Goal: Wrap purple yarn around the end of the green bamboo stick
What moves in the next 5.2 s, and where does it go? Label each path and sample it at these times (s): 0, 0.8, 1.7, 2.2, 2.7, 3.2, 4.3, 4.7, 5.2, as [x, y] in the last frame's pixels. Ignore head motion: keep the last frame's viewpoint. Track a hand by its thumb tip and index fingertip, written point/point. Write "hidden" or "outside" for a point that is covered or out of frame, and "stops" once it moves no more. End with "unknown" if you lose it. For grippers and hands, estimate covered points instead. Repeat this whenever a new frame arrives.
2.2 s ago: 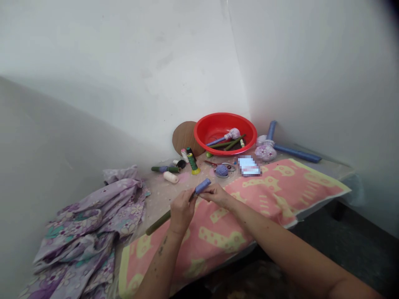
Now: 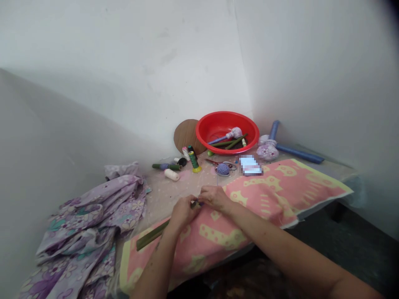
green bamboo stick with purple yarn-wrapped end: [175, 220] [180, 217] [185, 210] [184, 209] [184, 202] [181, 208] [173, 212] [173, 216] [178, 217]
left hand: [200, 206]/[198, 202] [199, 216]/[203, 210] [202, 206]/[200, 195] [200, 201]/[199, 191] [198, 199]/[197, 188] [197, 198]/[197, 188] [197, 199]/[197, 195] [199, 203]/[197, 199] [198, 214]/[202, 207]
right hand: [200, 199]/[199, 201] [202, 205]/[202, 204] [204, 195]/[207, 196] [203, 195]/[207, 197] [200, 197]/[199, 200] [202, 197]/[199, 200] stops

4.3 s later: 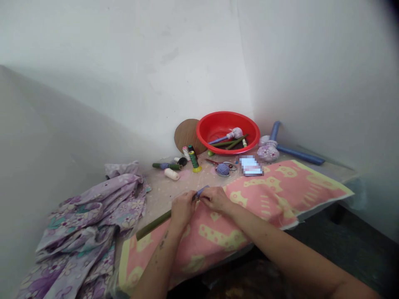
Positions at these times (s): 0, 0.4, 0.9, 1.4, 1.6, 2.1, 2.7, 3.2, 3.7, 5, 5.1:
green bamboo stick with purple yarn-wrapped end: [173, 212] [173, 215] [177, 216] [185, 213] [186, 210] [184, 202] [182, 205] [181, 209] [181, 210] [184, 219] [184, 219]
left hand: [196, 199]/[197, 195] [198, 203]/[197, 198] [198, 214]/[201, 207] [202, 210]/[203, 199] [201, 206]/[200, 193] [196, 197]/[195, 187] [198, 197]/[197, 188] [200, 199]/[201, 192] [200, 203]/[203, 196] [204, 210]/[207, 204] [204, 211]/[207, 203]
right hand: [203, 198]/[199, 199] [199, 198]/[200, 199] [201, 201]/[201, 201] [205, 198]/[205, 198] [204, 195]/[207, 194] [200, 195]/[199, 198] [202, 197]/[198, 198] [201, 192]/[199, 194] [200, 193]/[199, 195] [204, 200]/[203, 200] [204, 200]/[204, 200]

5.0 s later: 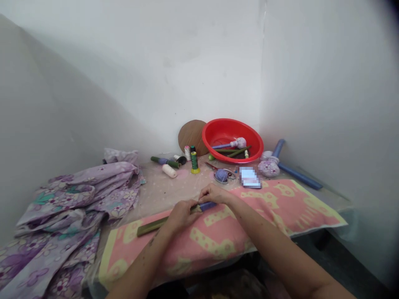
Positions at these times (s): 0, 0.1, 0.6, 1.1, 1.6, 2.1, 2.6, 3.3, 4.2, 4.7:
green bamboo stick with purple yarn-wrapped end: [176, 218] [177, 218] [177, 219] [177, 219] [177, 220] [177, 222] [177, 216] [177, 206] [174, 217] [170, 223]
left hand: [199, 213]/[203, 207] [199, 214]/[203, 206] [198, 213]/[199, 208] [196, 211]/[197, 211] [198, 219]/[202, 207] [200, 220]/[204, 204] [195, 207]/[197, 197] [190, 204]/[194, 194] [192, 208]/[196, 204] [195, 212]/[194, 214]

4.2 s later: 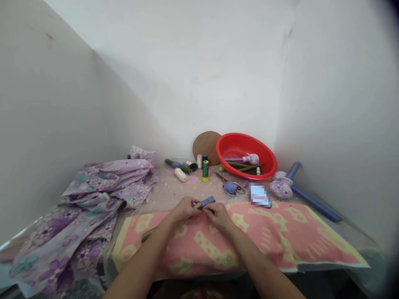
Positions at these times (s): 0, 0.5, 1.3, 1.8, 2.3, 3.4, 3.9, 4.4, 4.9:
left hand: [200, 212]/[204, 209] [202, 216]/[200, 218] [202, 221]/[200, 224] [202, 221]/[201, 224] [202, 221]/[200, 224] [200, 219]/[197, 225] [200, 224]/[200, 224] [200, 223]/[202, 219] [200, 210]/[202, 202]

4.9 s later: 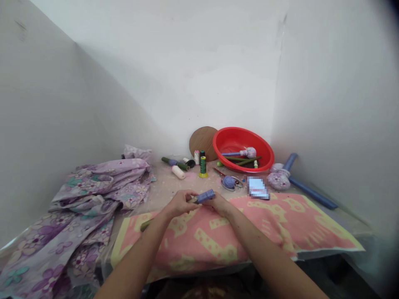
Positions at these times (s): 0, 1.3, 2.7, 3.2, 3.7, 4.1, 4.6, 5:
green bamboo stick with purple yarn-wrapped end: [181, 208] [179, 209] [177, 214] [177, 215] [177, 215] [177, 215] [177, 216] [182, 214]
left hand: [199, 207]/[200, 199] [194, 206]/[199, 198] [199, 209]/[199, 207] [198, 209]/[197, 210] [198, 206]/[196, 210] [199, 209]/[196, 210] [201, 213]/[197, 208] [205, 215]/[203, 208]

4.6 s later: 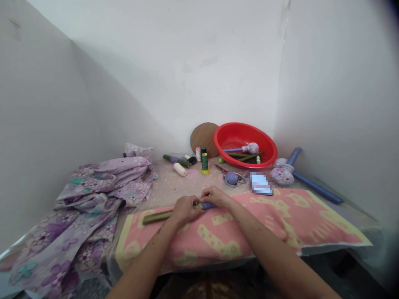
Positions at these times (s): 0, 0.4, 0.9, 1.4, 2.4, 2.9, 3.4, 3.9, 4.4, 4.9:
green bamboo stick with purple yarn-wrapped end: [180, 213] [184, 210] [187, 186] [185, 183] [184, 186] [183, 186] [183, 184] [186, 181] [187, 176] [187, 179]
strip of purple floral fabric: hidden hidden hidden [155, 167] [156, 165] [166, 169] [165, 171] stops
left hand: [203, 209]/[199, 205] [207, 211]/[205, 204] [201, 179]/[200, 174] [191, 177]/[189, 169] [160, 174]/[158, 175] [171, 173]/[171, 172] unknown
right hand: [201, 200]/[201, 201] [206, 201]/[206, 201] [203, 178]/[203, 178] [197, 172]/[200, 176] [199, 174]/[201, 179] [198, 175]/[200, 179] [197, 175]/[201, 178] [196, 173]/[199, 177] [195, 175]/[195, 173] [201, 182]/[195, 179]

